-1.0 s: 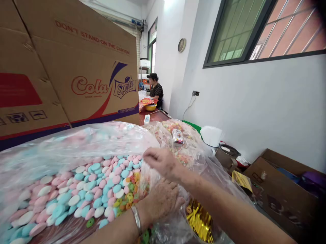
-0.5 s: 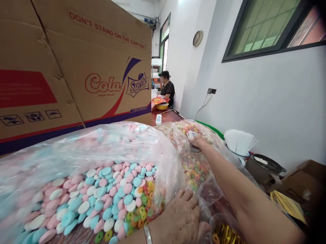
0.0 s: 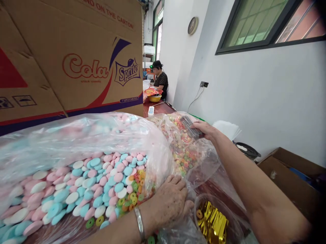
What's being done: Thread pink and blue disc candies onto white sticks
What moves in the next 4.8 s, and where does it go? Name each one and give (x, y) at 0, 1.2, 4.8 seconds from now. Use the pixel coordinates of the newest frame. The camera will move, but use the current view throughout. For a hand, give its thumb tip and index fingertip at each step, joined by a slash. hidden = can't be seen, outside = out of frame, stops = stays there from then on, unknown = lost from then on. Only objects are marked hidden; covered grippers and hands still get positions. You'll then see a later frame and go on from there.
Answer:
thick stack of printed wrappers: (191, 127) (190, 190) hidden
left hand: (194, 204)/(186, 200) outside unknown
right hand: (189, 125)/(190, 124) outside unknown

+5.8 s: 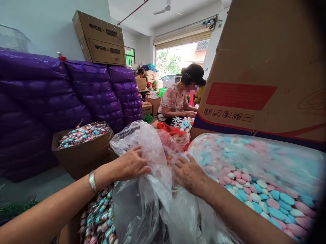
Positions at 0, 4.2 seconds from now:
crumpled clear plastic bag: (150, 173) (159, 164)
right hand: (176, 176)/(173, 172) (145, 243)/(144, 240)

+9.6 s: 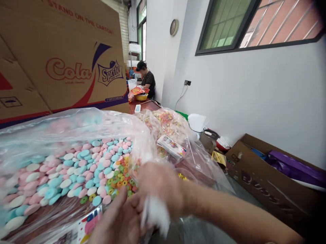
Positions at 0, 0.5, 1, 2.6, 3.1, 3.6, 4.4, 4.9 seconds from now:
bundle of white sticks: (154, 213) (116, 205) hidden hidden hidden outside (141, 214) (76, 223)
clear bowl of gold twist ties: hidden (183, 189) (183, 189) (183, 189) (176, 188) (168, 187) (176, 188) (180, 186)
right hand: (156, 169)/(154, 165) (173, 172)/(165, 170) (192, 153)/(189, 149) (185, 149)/(183, 149) unknown

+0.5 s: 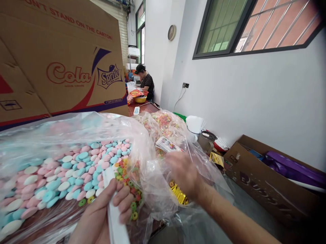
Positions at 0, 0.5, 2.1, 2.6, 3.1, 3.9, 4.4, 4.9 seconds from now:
bundle of white sticks: (115, 207) hidden hidden hidden outside (139, 217) (75, 225) (64, 243)
clear bowl of gold twist ties: (179, 192) (179, 192) (179, 192) (173, 190) (166, 188) (174, 190) (179, 187) (179, 187)
right hand: (171, 173)/(163, 171) (190, 154)/(187, 151) (183, 151)/(181, 151) unknown

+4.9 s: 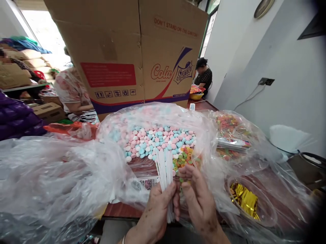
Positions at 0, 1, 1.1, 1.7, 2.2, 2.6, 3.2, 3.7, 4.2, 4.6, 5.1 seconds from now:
bundle of white sticks: (167, 182) (136, 168) (138, 170) (137, 171) (138, 171) (137, 171) (136, 172) (136, 172) (137, 171) (145, 172) (144, 172)
white and blue disc candy: hidden hidden hidden hidden hidden hidden hidden hidden (157, 163) (162, 154) (160, 156)
left hand: (177, 180)/(177, 194) (145, 170)/(144, 174) (147, 174)/(146, 183) (146, 175)/(146, 180) (145, 176)/(146, 180) (145, 176)/(145, 182) (144, 175)/(144, 178) (144, 175)/(144, 178) (145, 176)/(146, 179) (150, 179)/(150, 185) (150, 178)/(150, 183)

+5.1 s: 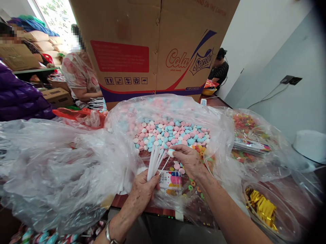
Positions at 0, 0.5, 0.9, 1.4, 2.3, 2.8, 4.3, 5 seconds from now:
bundle of white sticks: (154, 167) (150, 166) (144, 166) (141, 168) (135, 168) (150, 171) hidden (148, 171)
white and blue disc candy: (171, 152) (164, 155) (157, 164) (154, 165) (148, 163) (159, 171) hidden (156, 174)
green ring candy: hidden hidden hidden hidden hidden (169, 155) hidden (159, 169)
left hand: (160, 174)/(159, 179) (158, 175)/(155, 180) (154, 172)/(153, 174) (150, 175)/(149, 177) (146, 174)/(144, 176) (153, 179)/(154, 182) unknown
right hand: (172, 152)/(171, 149) (167, 158)/(161, 155) (174, 159)/(167, 155) (172, 167)/(170, 168) (157, 165)/(153, 166) (168, 156)/(167, 151) (186, 164)/(183, 166) (175, 167)/(171, 168)

